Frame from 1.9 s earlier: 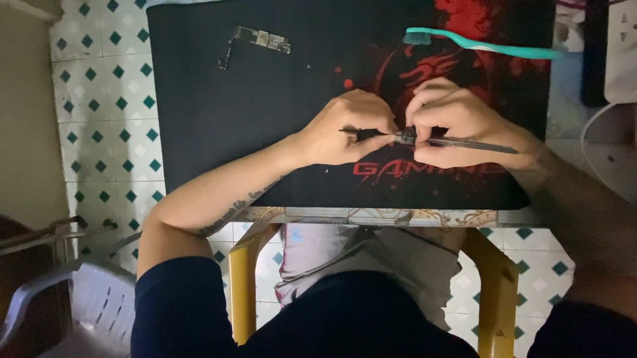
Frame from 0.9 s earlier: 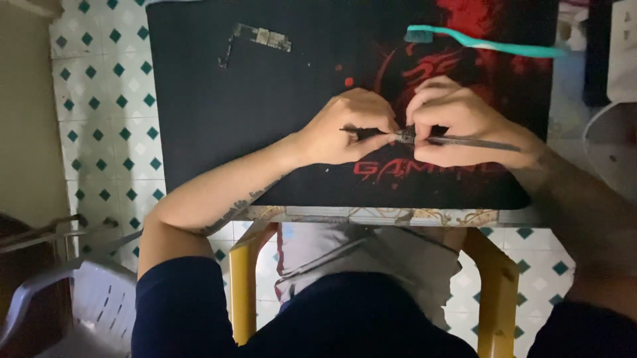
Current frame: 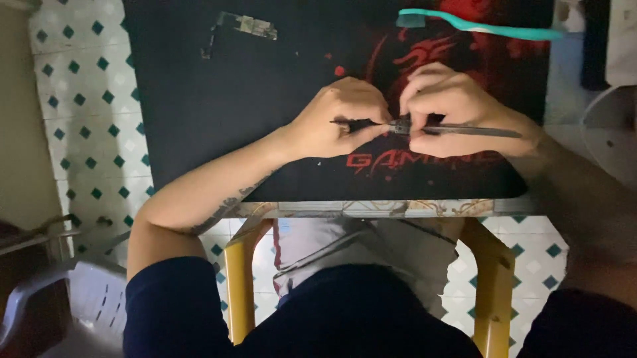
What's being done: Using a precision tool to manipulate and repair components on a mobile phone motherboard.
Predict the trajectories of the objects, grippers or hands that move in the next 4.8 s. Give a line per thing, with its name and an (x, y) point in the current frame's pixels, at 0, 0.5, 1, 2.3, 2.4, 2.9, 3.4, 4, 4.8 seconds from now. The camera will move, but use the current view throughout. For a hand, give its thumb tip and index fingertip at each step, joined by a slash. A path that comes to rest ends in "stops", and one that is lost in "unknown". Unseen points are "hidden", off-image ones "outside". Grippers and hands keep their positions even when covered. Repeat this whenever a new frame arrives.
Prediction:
right hand: (410, 136)/(423, 131) (414, 136)/(429, 130) (412, 135)/(425, 130) (417, 125)/(424, 134) stops

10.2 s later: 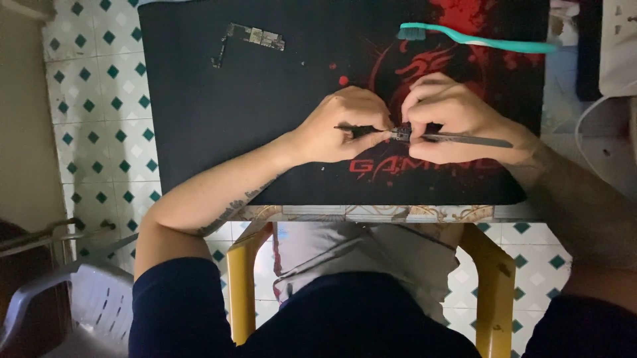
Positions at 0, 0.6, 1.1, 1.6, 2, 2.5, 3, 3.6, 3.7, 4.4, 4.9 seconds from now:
silver metal precision tool: (461, 139) (462, 140) (461, 140) (461, 141) (462, 138) (462, 139) (461, 139) (463, 138) (461, 138) (474, 120) (470, 105)
black tweezers: (359, 127) (360, 128) (360, 128) (360, 128) (360, 128) (360, 128) (360, 128) (359, 129) (360, 129) (358, 129) (373, 127)
small phone motherboard: (399, 133) (400, 133) (400, 134) (400, 134) (400, 133) (399, 134) (399, 134) (399, 133) (400, 134) (400, 134) (413, 144)
left hand: (395, 131)/(389, 139) (393, 129)/(387, 140) (394, 130)/(386, 139) (396, 132)/(388, 140) (395, 132)/(387, 140) (393, 130)/(387, 139) (394, 131)/(388, 140) (396, 138)/(389, 135) (399, 137)/(390, 137) (397, 141)/(388, 138) (411, 137)/(396, 140)
right hand: (413, 132)/(422, 139) (414, 132)/(420, 138) (412, 130)/(421, 139) (412, 131)/(420, 140) (413, 132)/(422, 139) (413, 131)/(422, 138) (413, 133)/(420, 138) (410, 142)/(424, 136) (410, 143)/(421, 138) (412, 132)/(425, 128) (420, 129)/(432, 127)

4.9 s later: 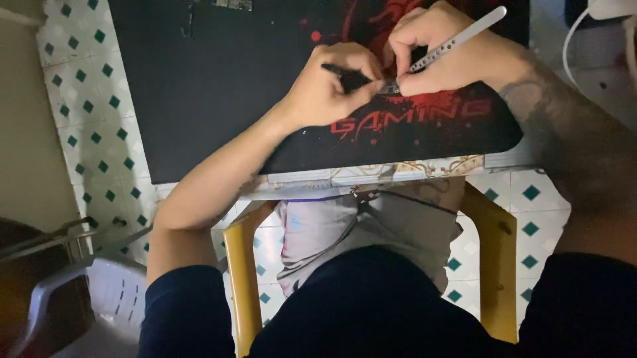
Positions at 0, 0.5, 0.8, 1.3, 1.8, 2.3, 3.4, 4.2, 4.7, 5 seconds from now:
silver metal precision tool: (451, 44) (448, 49) (450, 52) (447, 54) (447, 53) (451, 51) (437, 118) (422, 128) (444, 90) (430, 105)
small phone motherboard: (389, 88) (386, 82) (386, 80) (382, 78) (383, 79) (383, 78) (374, 82) (379, 79) (382, 78) (376, 80)
right hand: (402, 78)/(412, 74) (396, 87)/(406, 83) (398, 82)/(406, 80) (397, 89)/(403, 83) (395, 80)/(405, 77) (396, 85)/(402, 81) (389, 94)/(407, 94) (386, 107)/(404, 108) (400, 85)/(415, 86) (395, 88)/(413, 92)

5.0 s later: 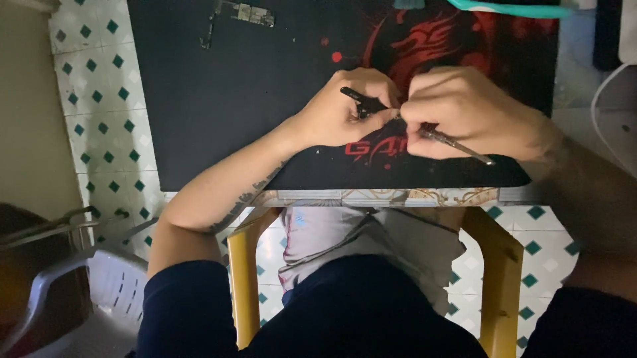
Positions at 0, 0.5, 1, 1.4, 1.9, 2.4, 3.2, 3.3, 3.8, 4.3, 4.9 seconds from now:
silver metal precision tool: (450, 142) (445, 153) (441, 160) (440, 155) (440, 156) (440, 157) (437, 158) (440, 156) (444, 157) (440, 161) (436, 159)
right hand: (415, 121)/(434, 128) (412, 120)/(431, 130) (412, 129)/(433, 137) (413, 121)/(430, 130) (411, 124)/(430, 129) (414, 121)/(432, 130) (411, 124)/(432, 129) (412, 124)/(435, 131) (414, 124)/(435, 134) (405, 133)/(428, 139) (404, 128)/(421, 138)

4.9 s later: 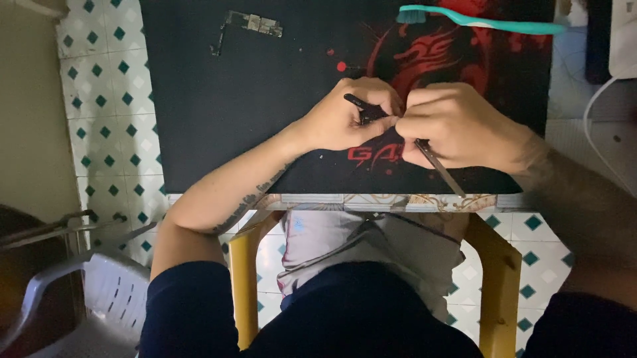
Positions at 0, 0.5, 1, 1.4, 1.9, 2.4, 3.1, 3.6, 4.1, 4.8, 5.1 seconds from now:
silver metal precision tool: (437, 164) (440, 163) (433, 167) (435, 164) (445, 164) (435, 169) (460, 135) (463, 121) (467, 111) (459, 122) (458, 129)
left hand: (404, 115)/(391, 124) (402, 114)/(389, 125) (400, 114)/(390, 125) (402, 115)/(388, 126) (403, 115)/(389, 126) (400, 114)/(390, 120) (399, 114)/(391, 123) (397, 114)/(389, 117) (398, 115)/(391, 115) (393, 113)/(388, 113) (394, 109)/(378, 117)
right hand: (406, 134)/(422, 144) (407, 130)/(425, 142) (403, 135)/(422, 143) (405, 131)/(423, 143) (407, 134)/(425, 146) (403, 141)/(420, 148) (410, 131)/(425, 141) (416, 129)/(427, 124) (414, 123)/(429, 120) (410, 120)/(420, 120) (401, 122)/(418, 127)

